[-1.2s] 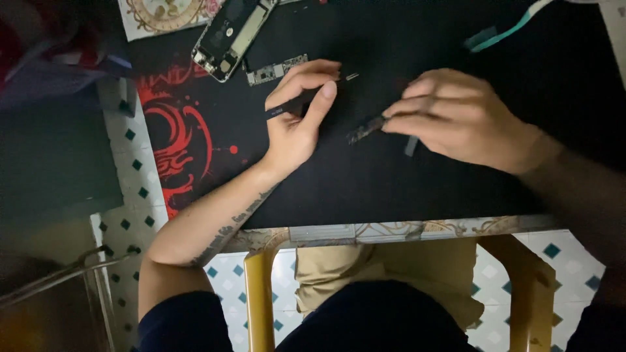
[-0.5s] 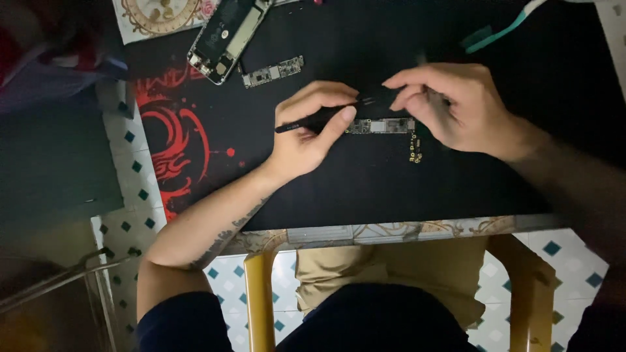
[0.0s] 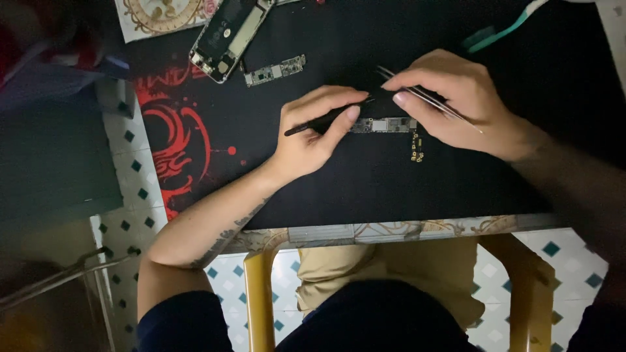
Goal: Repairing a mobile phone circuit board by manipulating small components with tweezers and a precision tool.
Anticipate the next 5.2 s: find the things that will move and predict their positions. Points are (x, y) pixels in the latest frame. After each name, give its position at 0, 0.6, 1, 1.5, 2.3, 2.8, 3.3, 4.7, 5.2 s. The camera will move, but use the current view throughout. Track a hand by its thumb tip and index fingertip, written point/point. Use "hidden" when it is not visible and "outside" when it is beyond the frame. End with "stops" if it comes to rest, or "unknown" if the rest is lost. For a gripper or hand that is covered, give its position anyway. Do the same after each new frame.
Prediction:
black precision tweezers: (328, 116) (328, 116) (330, 118) (344, 132) (344, 132) (343, 132) (344, 134) (338, 122) (336, 123)
silver metal tweezers: (429, 99) (427, 120) stops
left hand: (358, 109)/(366, 99) (358, 110)/(367, 104) (361, 113)/(368, 106) (370, 129)/(373, 122) (370, 129)/(373, 123) (368, 128)/(373, 122) (366, 126)/(374, 124) (364, 118)/(371, 113) (365, 121)/(369, 113)
right hand: (396, 93)/(387, 84) (390, 120)/(388, 114) stops

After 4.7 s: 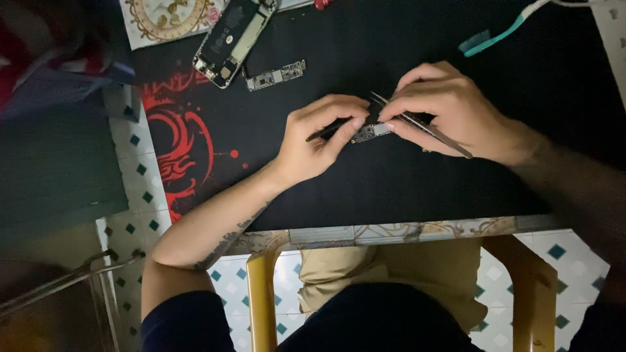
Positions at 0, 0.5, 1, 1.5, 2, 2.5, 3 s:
black precision tweezers: (335, 125) (334, 126) (330, 127) (311, 111) (325, 123) (328, 129) (338, 140)
silver metal tweezers: (422, 124) (421, 125) (435, 109) (451, 91) (468, 72) (462, 95) (455, 110)
left hand: (361, 121)/(368, 117) (363, 124)/(366, 116) (358, 128)/(361, 119) (349, 112)/(348, 108) (355, 120)/(355, 115) (358, 127)/(359, 123) (366, 142)/(370, 134)
right hand: (388, 124)/(385, 117) (388, 124)/(383, 117) (438, 275)/(401, 285) outside (420, 57)/(402, 64) (402, 72)/(396, 78) (392, 97)/(397, 103)

